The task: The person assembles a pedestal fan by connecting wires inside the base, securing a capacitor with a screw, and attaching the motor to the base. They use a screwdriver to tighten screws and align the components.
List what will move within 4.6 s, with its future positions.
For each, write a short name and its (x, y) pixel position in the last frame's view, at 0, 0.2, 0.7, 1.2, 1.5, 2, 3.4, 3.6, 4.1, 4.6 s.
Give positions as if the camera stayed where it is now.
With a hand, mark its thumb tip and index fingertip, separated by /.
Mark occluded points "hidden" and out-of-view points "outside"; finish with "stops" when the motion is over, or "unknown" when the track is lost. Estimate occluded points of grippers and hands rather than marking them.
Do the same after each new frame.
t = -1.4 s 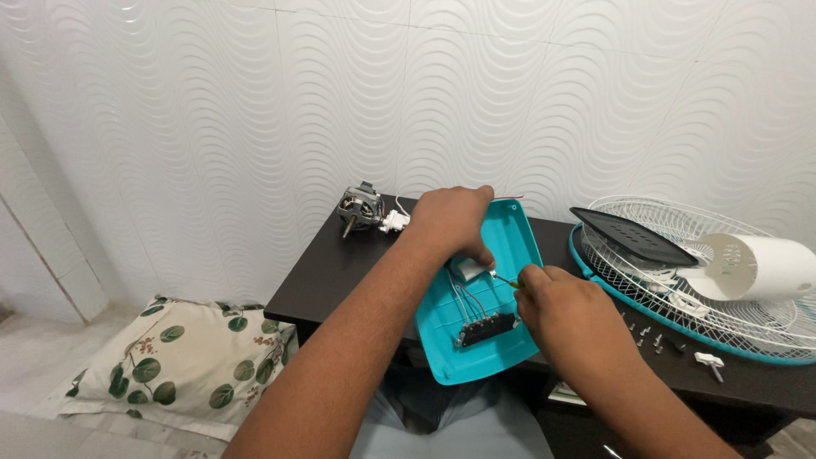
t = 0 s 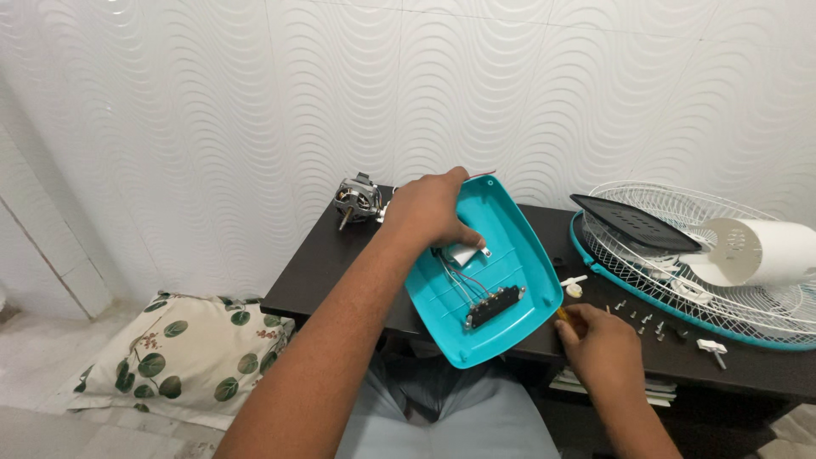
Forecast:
teal fan base with stand: (485, 272) (482, 269) (482, 255) (475, 259) (474, 257) (477, 254) (345, 245) (336, 239) (294, 248) (286, 249)
yellow-handled screwdriver: (562, 315) (554, 310) hidden hidden hidden (548, 305) stops
left hand: (475, 252)/(460, 184) (471, 249)/(447, 184) (456, 238)/(416, 197) (429, 274)/(390, 249) (411, 285)/(406, 282) (449, 295)/(433, 285) (419, 298)/(341, 253) (374, 302)/(326, 252) (283, 322)/(256, 274) (279, 318)/(246, 277)
right hand: (560, 327)/(571, 313) (545, 311)/(557, 302) (563, 280)/(570, 271) (530, 296)/(552, 271) (516, 289)/(552, 264) (469, 293)/(503, 263) (383, 354)/(387, 301) (413, 304)/(411, 281) (426, 245)/(416, 224) (404, 251)/(377, 223)

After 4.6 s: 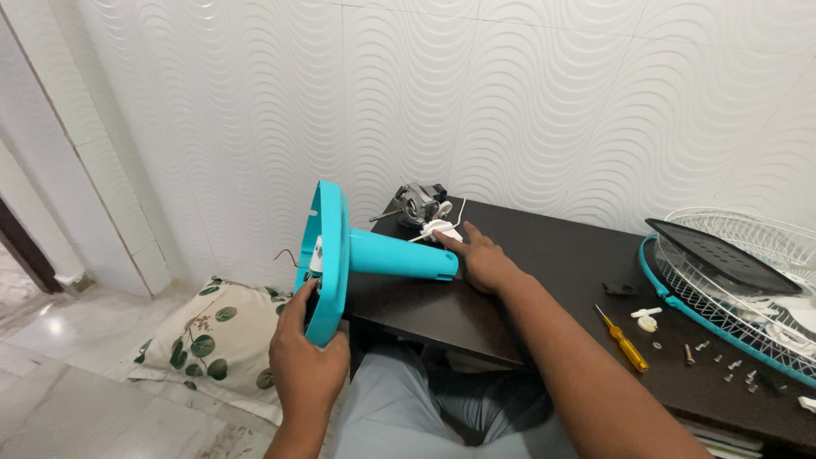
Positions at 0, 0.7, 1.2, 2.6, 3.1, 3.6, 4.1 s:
teal fan base with stand: (349, 256) (352, 257) (360, 258) (343, 246) (362, 233) (348, 247) (321, 251)
metal fan motor with white bracket: (422, 207) (428, 211) (456, 232) (515, 250) (550, 262) (555, 279) (551, 284)
left hand: (337, 326)/(310, 281) (338, 321)/(316, 281) (335, 327)/(315, 280) (313, 316)/(303, 266) (332, 298)/(328, 249) (317, 313)/(307, 278) (401, 274)/(390, 241)
right hand: (460, 267)/(433, 235) (466, 265)/(460, 259) (484, 298)/(483, 297) (521, 252)/(538, 231) (538, 263)/(568, 258) (546, 276)/(568, 272) (541, 275)/(564, 271)

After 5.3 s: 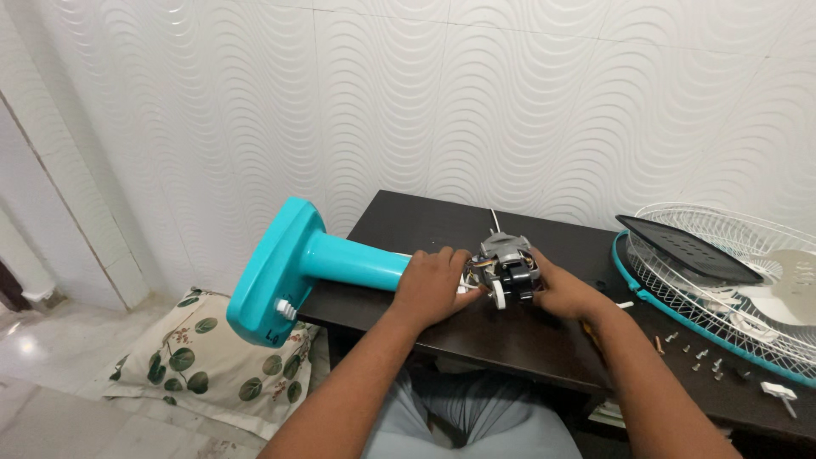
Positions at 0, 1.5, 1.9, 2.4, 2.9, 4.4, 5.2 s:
teal fan base with stand: (305, 261) (297, 274) (301, 266) (295, 270) (292, 263) (289, 288) (280, 229)
metal fan motor with white bracket: (507, 265) (500, 271) (510, 282) (507, 276) (507, 276) (533, 234) (554, 144)
left hand: (485, 291)/(463, 260) (476, 290)/(464, 260) (497, 311)/(479, 261) (449, 223)/(440, 209) (422, 250)/(416, 258) (398, 297)/(388, 262) (421, 228)/(410, 189)
right hand: (529, 297)/(522, 241) (499, 219)/(519, 214) (515, 231)/(503, 240) (508, 284)/(502, 250) (510, 285)/(504, 254) (527, 265)/(533, 203) (543, 183)/(581, 98)

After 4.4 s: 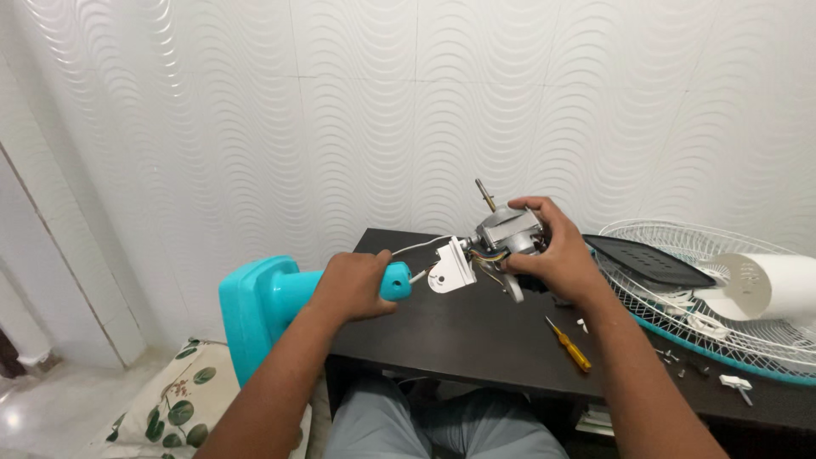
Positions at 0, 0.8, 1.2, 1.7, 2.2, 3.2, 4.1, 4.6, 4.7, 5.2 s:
teal fan base with stand: (283, 301) (271, 244) (360, 283) (467, 319) (486, 326) (486, 324) (489, 330) (499, 329) stops
metal fan motor with white bracket: (511, 238) (523, 153) (611, 58) (586, 66) (538, 84) (506, 94) (495, 98) (502, 98) (505, 97) (514, 99)
left hand: (389, 305)/(377, 271) (405, 237)/(394, 201) (467, 200)/(448, 168) (520, 218)/(491, 195) (530, 220)/(493, 183) (526, 212)/(490, 186) (532, 169)/(486, 149) (527, 172)/(500, 135) (522, 162)/(502, 133) (521, 152)/(523, 136)
right hand: (507, 268)/(510, 209) (514, 190)/(545, 110) (601, 118)/outside (584, 125)/(576, 3) (547, 141)/(517, 39) (533, 140)/(478, 58) (519, 112)/(592, 45) (515, 143)/(544, 85) (522, 137)/(546, 81) (486, 230)/(529, 191)

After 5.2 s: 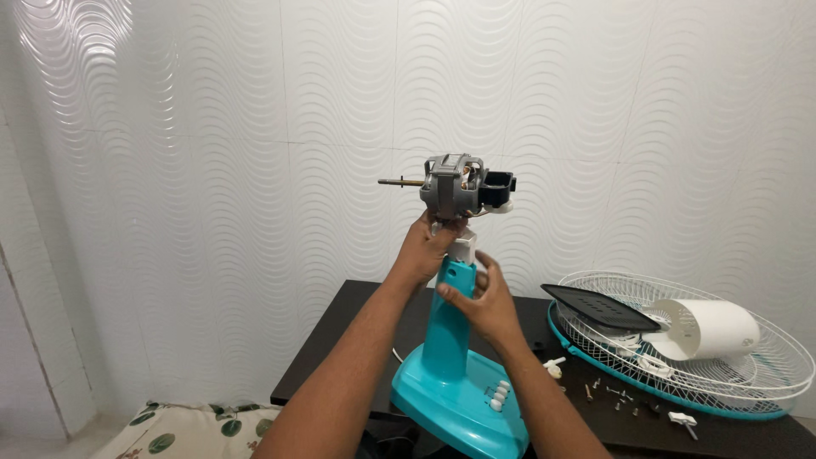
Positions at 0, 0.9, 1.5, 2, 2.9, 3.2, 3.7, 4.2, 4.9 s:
teal fan base with stand: (449, 370) (451, 372) (452, 373) (460, 358) (457, 366) (454, 371) (449, 371) (451, 362) (448, 358)
metal fan motor with white bracket: (454, 186) (467, 185) (468, 197) (463, 182) (450, 138) (440, 150) (440, 152) (448, 152) (455, 165)
left hand: (461, 225)/(463, 213) (474, 219)/(470, 212) (472, 233)/(465, 228) (469, 216)/(462, 210) (472, 173)/(456, 168) (466, 179)/(454, 171) (464, 181)/(452, 175) (468, 181)/(459, 176) (469, 194)/(462, 189)
right hand: (438, 288)/(473, 256) (437, 297)/(455, 270) (437, 298)/(459, 264) (446, 290)/(458, 257) (454, 285)/(457, 263) (431, 293)/(462, 270) (439, 301)/(450, 277) (449, 307)/(455, 266) (462, 295)/(454, 255)

